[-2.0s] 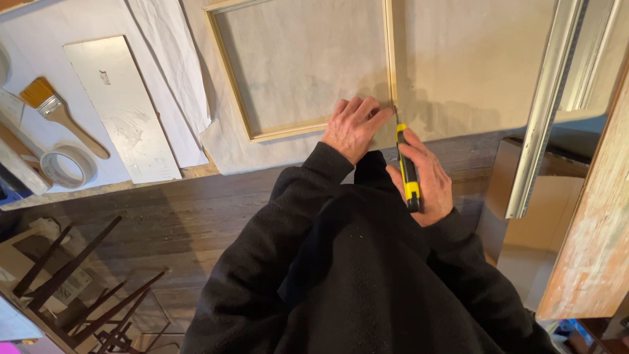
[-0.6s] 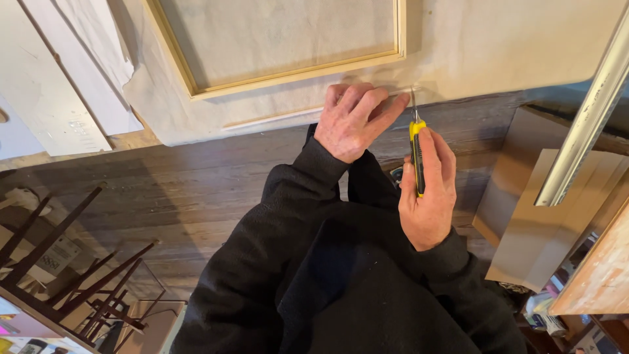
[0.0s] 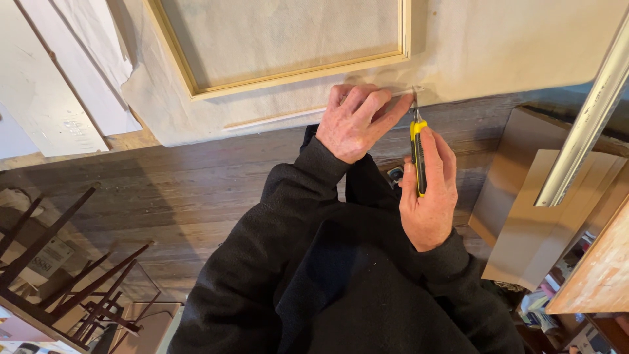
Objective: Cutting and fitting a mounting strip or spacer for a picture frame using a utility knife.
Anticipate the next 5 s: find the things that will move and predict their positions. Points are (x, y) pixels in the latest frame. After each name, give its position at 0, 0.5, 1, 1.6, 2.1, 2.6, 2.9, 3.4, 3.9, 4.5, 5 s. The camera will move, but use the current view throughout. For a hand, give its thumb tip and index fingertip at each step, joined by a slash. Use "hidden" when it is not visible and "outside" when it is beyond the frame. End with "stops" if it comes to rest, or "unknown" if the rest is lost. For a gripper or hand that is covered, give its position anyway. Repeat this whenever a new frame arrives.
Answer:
yellow and black utility knife: (419, 152) (418, 152) (416, 147) (415, 144) (416, 139) (414, 136) (414, 138) (413, 140) (413, 142) (449, 132) (447, 95)
thin white spacer strip: (319, 110) (320, 112) (324, 112) (326, 113) (326, 114) (326, 118) (325, 117) (324, 120) (324, 122) (326, 129) (321, 133)
left hand: (386, 99)/(413, 98) (385, 100)/(413, 98) (395, 104)/(410, 96) (396, 104)/(412, 97) (397, 101)/(412, 101) (401, 105)/(416, 106) (399, 105)/(412, 106) (397, 107)/(409, 108) (398, 109)/(410, 110) (402, 116)/(403, 118) (394, 117)/(394, 118)
right hand: (412, 162)/(424, 129) (411, 162)/(424, 128) (411, 163)/(423, 124) (413, 161)/(424, 125) (412, 162)/(424, 126) (411, 160)/(421, 125) (411, 159)/(422, 125) (411, 160)/(421, 126) (411, 162)/(422, 129) (423, 139)/(450, 125) (423, 108)/(448, 94)

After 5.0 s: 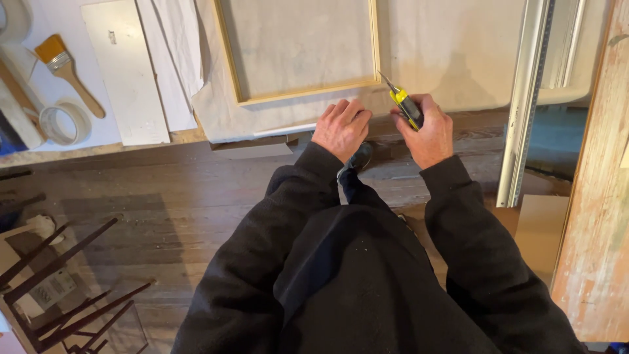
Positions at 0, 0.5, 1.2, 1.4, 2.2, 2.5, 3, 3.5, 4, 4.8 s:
yellow and black utility knife: (405, 105) (362, 163) (173, 216) (168, 206) (163, 170) (162, 221) (77, 338) (273, 242) (396, 89) (377, 87)
thin white spacer strip: (316, 126) (311, 173) (104, 296) outside outside (54, 322) outside (109, 269) (288, 108) (284, 106)
thin tape backing liner: hidden hidden (149, 257) (152, 240) hidden hidden hidden hidden hidden hidden
left hand: (368, 117)/(368, 117) (305, 180)/(306, 172) (67, 318)/(70, 318) outside outside (58, 325)/(54, 320) outside (130, 281)/(131, 282) (340, 111)/(347, 94) (328, 105)/(331, 92)
right hand: (390, 114)/(406, 105) (321, 178)/(339, 174) (174, 234)/(176, 227) (174, 222)/(171, 215) (171, 178)/(168, 171) (165, 236)/(165, 231) (69, 345)/(78, 345) (227, 252)/(243, 247) (376, 98)/(387, 92) (361, 94)/(370, 81)

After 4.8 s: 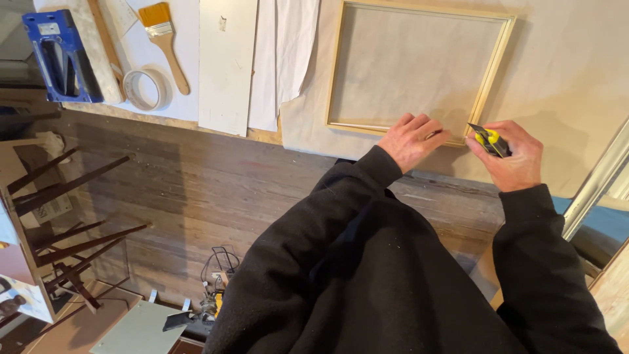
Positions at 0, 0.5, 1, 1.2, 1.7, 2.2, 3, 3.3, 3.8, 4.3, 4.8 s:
yellow and black utility knife: (490, 141) (494, 141) (485, 139) (482, 137) (479, 139) (473, 139) (472, 208) (501, 212) (493, 206) (496, 201) (490, 196)
thin white spacer strip: (389, 129) (386, 131) (391, 131) (389, 131) (384, 130) (380, 129) (420, 171) (438, 163) (439, 145) (439, 147) (444, 147)
left hand: (435, 141)/(446, 132) (437, 135)/(434, 145) (440, 135)/(438, 145) (437, 137)/(437, 145) (433, 137)/(437, 143) (427, 135)/(435, 140) (431, 168)/(456, 139) (475, 168)/(497, 163) (481, 154)/(492, 155) (481, 152)/(492, 155) (497, 158)/(503, 159)
right hand: (470, 140)/(485, 132) (467, 144)/(484, 141) (468, 143)/(481, 143) (463, 145)/(478, 143) (459, 146)/(475, 141) (457, 145)/(473, 143) (440, 209)/(442, 208) (482, 211)/(488, 210) (482, 208)/(498, 197) (482, 206)/(510, 186) (476, 201)/(500, 180)

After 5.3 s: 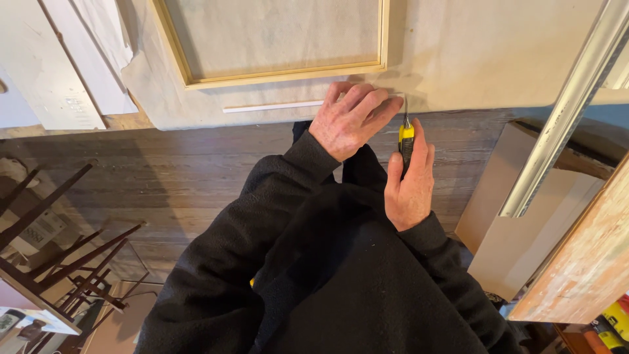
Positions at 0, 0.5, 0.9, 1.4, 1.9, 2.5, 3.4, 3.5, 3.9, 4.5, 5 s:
yellow and black utility knife: (406, 144) (404, 146) (405, 144) (404, 145) (404, 142) (405, 139) (406, 142) (406, 141) (406, 141) (419, 153) (428, 102)
thin white spacer strip: (313, 103) (316, 102) (313, 103) (312, 105) (313, 105) (314, 105) (314, 107) (313, 107) (314, 108) (311, 116) (309, 117)
left hand: (377, 99)/(400, 100) (380, 99)/(400, 101) (369, 100)/(402, 100) (367, 102)/(403, 100) (375, 104)/(403, 100) (387, 109)/(402, 101) (386, 108)/(401, 101) (386, 108)/(401, 101) (386, 106)/(399, 102) (379, 107)/(385, 107) (376, 118)/(371, 123)
right hand: (394, 153)/(412, 120) (394, 156)/(413, 124) (394, 154)/(413, 121) (394, 153)/(412, 121) (395, 153)/(410, 124) (396, 151)/(411, 127) (396, 150)/(408, 128) (396, 150)/(408, 128) (396, 149)/(408, 128) (405, 162)/(420, 139) (402, 107)/(425, 101)

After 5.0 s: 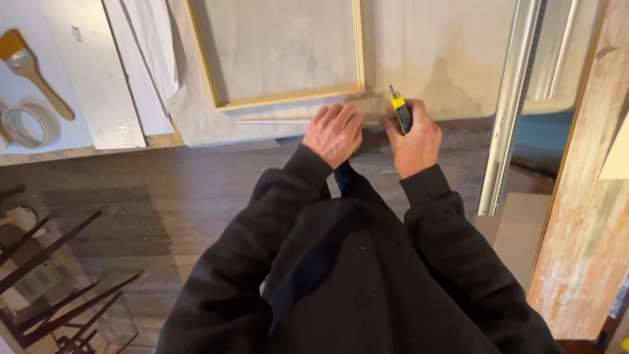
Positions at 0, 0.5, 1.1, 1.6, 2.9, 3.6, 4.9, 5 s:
yellow and black utility knife: (400, 110) (379, 129) (181, 256) outside outside outside outside outside
thin white spacer strip: (307, 121) (239, 227) outside outside outside outside outside outside
left hand: (359, 120)/(356, 124) (261, 216)/(268, 209) outside/(76, 353) outside outside outside outside outside
right hand: (380, 115)/(397, 109) (355, 135)/(376, 133) (171, 267)/(169, 242) outside outside outside outside outside

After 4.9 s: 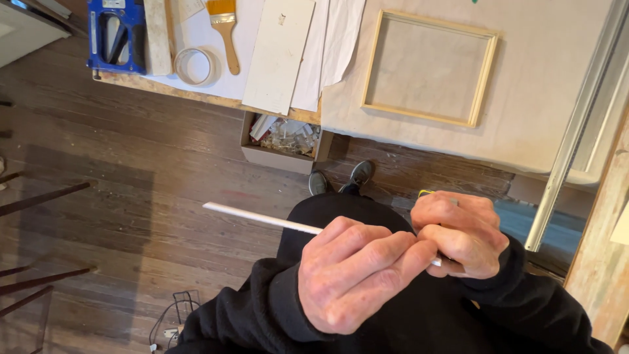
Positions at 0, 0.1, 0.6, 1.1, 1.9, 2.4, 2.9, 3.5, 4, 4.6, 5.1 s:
yellow and black utility knife: (429, 195) (427, 194) (429, 191) (449, 195) (453, 165) (443, 150) (440, 148) (439, 149) stops
thin white spacer strip: (316, 231) (315, 235) (307, 240) (339, 225) (394, 113) (399, 110) (402, 111) (398, 114) stops
left hand: (424, 258)/(432, 244) (423, 259)/(433, 246) (431, 255)/(443, 240) (456, 251)/(467, 240) (432, 121)/(439, 121) (439, 121)/(436, 124) (440, 123)/(441, 126) (438, 129)/(440, 128) stops
right hand: (411, 251)/(425, 241) (419, 255)/(426, 241) (417, 240)/(426, 237) (441, 246)/(446, 241) (447, 160)/(455, 144) (436, 149)/(447, 134) (434, 147)/(445, 131) (432, 149)/(443, 131) stops

